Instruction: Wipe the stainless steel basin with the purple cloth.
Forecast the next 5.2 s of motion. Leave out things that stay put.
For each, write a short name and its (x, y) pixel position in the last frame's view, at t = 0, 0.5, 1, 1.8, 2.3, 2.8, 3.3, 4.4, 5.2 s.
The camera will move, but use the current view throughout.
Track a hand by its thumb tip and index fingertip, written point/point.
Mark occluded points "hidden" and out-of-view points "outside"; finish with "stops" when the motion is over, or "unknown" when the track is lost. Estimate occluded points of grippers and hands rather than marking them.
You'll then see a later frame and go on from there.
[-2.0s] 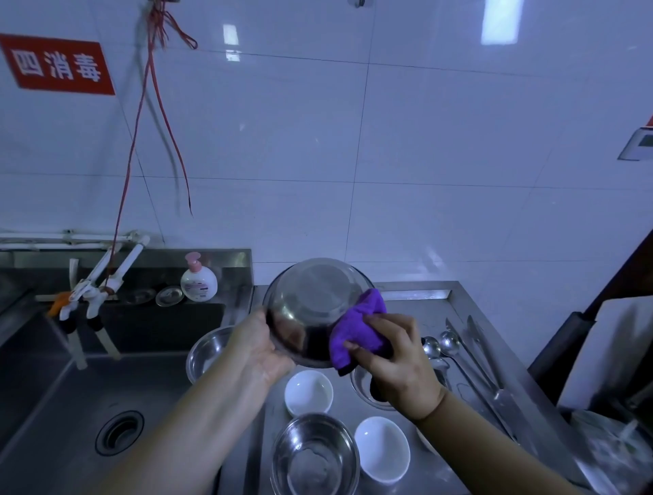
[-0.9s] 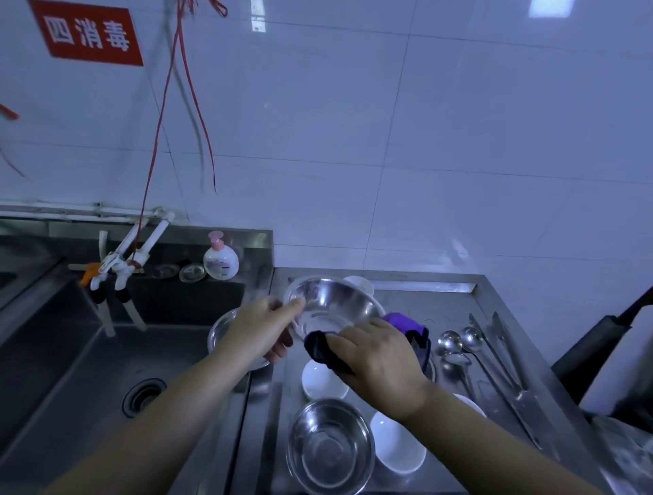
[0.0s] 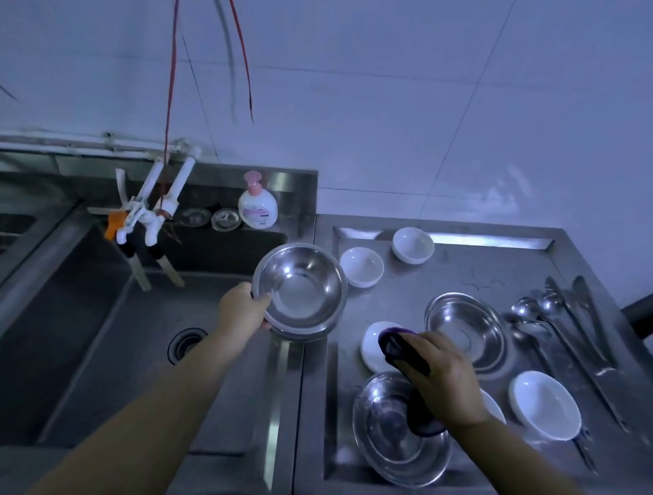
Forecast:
purple and black cloth: (410, 373) (402, 375) (401, 372) (450, 392) (512, 437) (552, 450) (546, 450) (451, 391) (491, 409)
shallow stainless steel basin: (300, 289) (298, 296) (300, 302) (290, 301) stops
deep stainless steel basin: (399, 429) (399, 429) (399, 429) (399, 429) (400, 426) (416, 410) (437, 408) (443, 316) (472, 328)
left hand: (265, 295)/(266, 299) (263, 297)/(264, 308) (259, 303)/(254, 307) (339, 368)/(337, 371) (367, 437)/(371, 446) (378, 424)/(382, 427) (408, 434)/(395, 389) (385, 357)/(396, 353) (416, 377)/(424, 382)
right hand: (396, 359)/(400, 338) (389, 367)/(395, 343) (389, 363)/(395, 338) (436, 374)/(445, 351) (490, 411)/(496, 386) (524, 423)/(527, 397) (522, 425)/(525, 392) (420, 434)/(418, 386) (464, 443)/(444, 396)

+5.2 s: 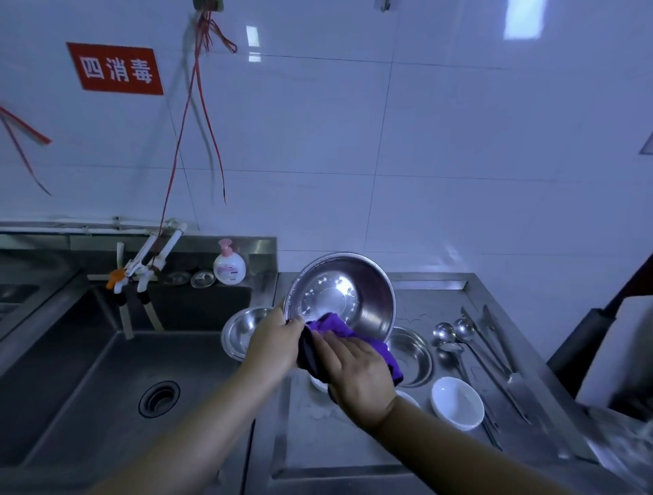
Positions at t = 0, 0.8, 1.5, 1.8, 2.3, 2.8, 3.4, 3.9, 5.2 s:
purple and black cloth: (342, 337) (340, 337) (352, 324) (349, 339) (340, 338) (348, 334) (343, 352) (345, 353) (343, 334)
deep stainless steel basin: (340, 301) (340, 306) (337, 293) (339, 322) (329, 305) (315, 343) (324, 349) (326, 331) (323, 348)
left hand: (297, 319)/(303, 324) (291, 331)/(306, 320) (303, 328)/(307, 317) (284, 331)/(303, 317) (291, 339)/(297, 336) (267, 338)/(303, 324) (279, 339)/(306, 329) (290, 323)/(286, 327) (290, 299)/(324, 328)
right hand: (328, 358)/(316, 332) (336, 356)/(323, 339) (330, 344)/(324, 327) (348, 357)/(331, 348) (326, 362)/(315, 342) (347, 383)/(326, 358) (331, 410)/(303, 390) (352, 409)/(323, 367) (341, 336)/(338, 301)

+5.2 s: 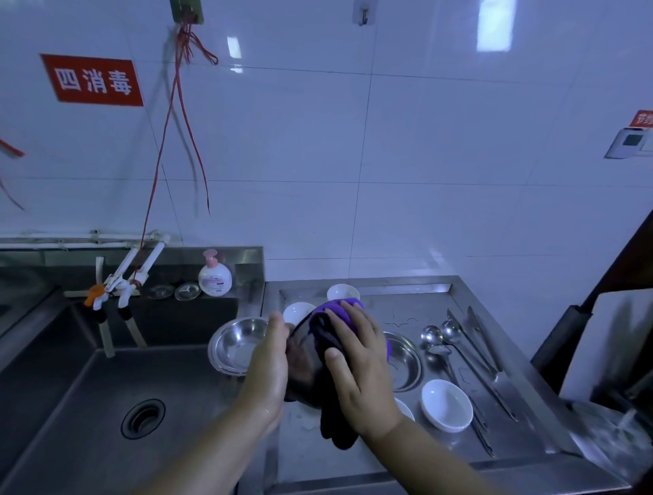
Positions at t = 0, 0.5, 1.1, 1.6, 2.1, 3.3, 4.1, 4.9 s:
purple and black cloth: (332, 342) (328, 340) (348, 338) (352, 331) (354, 342) (356, 327) (417, 356) (378, 383)
deep stainless steel basin: (311, 357) (311, 354) (317, 330) (320, 330) (320, 351) (322, 330) (352, 338) (298, 390)
left hand: (277, 309)/(312, 336) (291, 305)/(315, 318) (283, 293)/(302, 310) (277, 288)/(299, 303) (294, 294)/(307, 317) (307, 319)/(339, 323) (319, 332)/(343, 328) (302, 365)/(300, 371)
right hand: (330, 344)/(325, 309) (337, 317)/(320, 298) (358, 314)/(349, 277) (353, 356)/(336, 323) (354, 313)/(333, 292) (328, 355)/(317, 320) (422, 351)/(410, 330) (376, 341)/(367, 334)

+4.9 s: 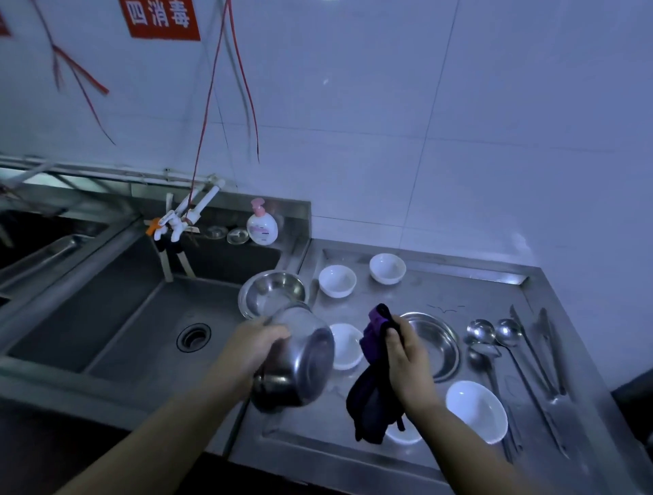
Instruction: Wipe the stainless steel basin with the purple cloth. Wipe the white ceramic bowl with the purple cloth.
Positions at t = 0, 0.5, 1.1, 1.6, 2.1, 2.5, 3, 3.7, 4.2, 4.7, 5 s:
purple and black cloth: (375, 376) (341, 336) (332, 338) (335, 345) (374, 366) (405, 393) (426, 409) (398, 328) (365, 306) (329, 307) (309, 325)
deep stainless steel basin: (294, 357) (263, 287) (270, 292) stops
white ceramic bowl: (345, 346) (345, 346) (345, 346) (345, 346) (345, 346) (339, 354) (349, 340) (340, 307) (349, 277) (327, 290) (325, 299)
left hand: (291, 336)/(288, 341) (267, 293)/(268, 300) (242, 338)/(255, 325) (264, 329)/(256, 323) (319, 344)/(315, 341) (326, 355)/(323, 360) (325, 338)/(332, 326) (334, 300)/(329, 304) (322, 268)/(328, 281) (300, 271)/(303, 277) (295, 278)/(296, 288)
right hand: (386, 329)/(375, 320) (359, 307)/(349, 295) (350, 313)/(345, 307) (357, 319)/(350, 311) (400, 341)/(393, 333) (433, 371)/(422, 359) (448, 379)/(436, 369) (413, 302)/(427, 287) (327, 329)/(321, 289) (314, 329)/(312, 306) (290, 339)/(286, 313)

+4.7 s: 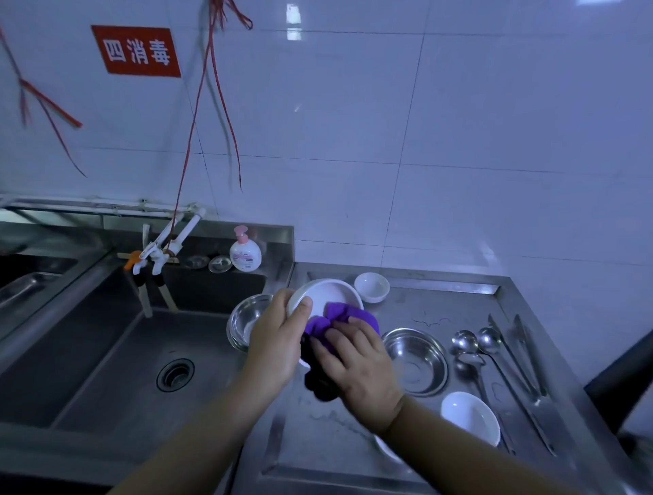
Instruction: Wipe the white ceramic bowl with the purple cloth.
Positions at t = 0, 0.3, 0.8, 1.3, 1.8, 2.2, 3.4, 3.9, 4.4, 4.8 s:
purple and black cloth: (333, 332) (316, 351) (324, 339) (331, 351) (327, 356) (326, 350) (338, 345) (329, 370) (335, 352) (348, 390)
white ceramic bowl: (324, 314) (320, 323) (333, 308) (329, 324) (327, 331) (332, 309) (329, 338) (314, 355) (314, 364) (323, 354)
left hand: (306, 300)/(307, 305) (300, 306)/(302, 316) (314, 306)/(321, 287) (313, 329)/(328, 301) (311, 324)/(327, 297) (316, 324)/(319, 301) (312, 336)/(328, 300) (303, 332)/(325, 309) (307, 339)/(329, 316) (323, 329)/(330, 310)
right hand: (319, 355)/(317, 332) (298, 367)/(293, 341) (309, 347)/(307, 330) (331, 362)/(320, 346) (325, 373)/(314, 356) (317, 351)/(313, 332) (337, 386)/(322, 336) (333, 395)/(316, 380) (341, 370)/(321, 359) (334, 395)/(336, 390)

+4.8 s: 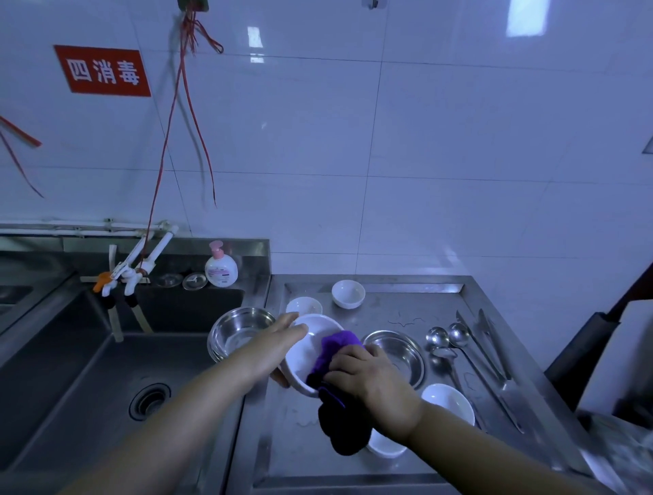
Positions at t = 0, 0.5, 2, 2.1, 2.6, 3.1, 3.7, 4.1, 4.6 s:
purple and black cloth: (338, 383) (363, 368) (352, 289) (350, 305) (353, 314) (363, 301) (363, 331) (369, 346) (368, 324)
white ceramic bowl: (311, 352) (318, 357) (326, 305) (321, 295) (321, 301) (319, 314) (340, 308) (331, 317) (334, 318)
left hand: (311, 328)/(316, 311) (303, 365)/(301, 363) (313, 306)/(322, 291) (303, 300)/(315, 284) (302, 305)/(314, 290) (298, 308)/(309, 297) (326, 320)/(343, 306) (318, 317)/(326, 293) (334, 320)/(340, 300)
right hand: (326, 388)/(326, 385) (366, 346)/(349, 331) (352, 308)/(343, 280) (355, 325)/(345, 301) (357, 307)/(342, 297) (366, 302)/(354, 297) (368, 264)/(351, 284) (349, 308)/(352, 269) (375, 275)/(348, 256)

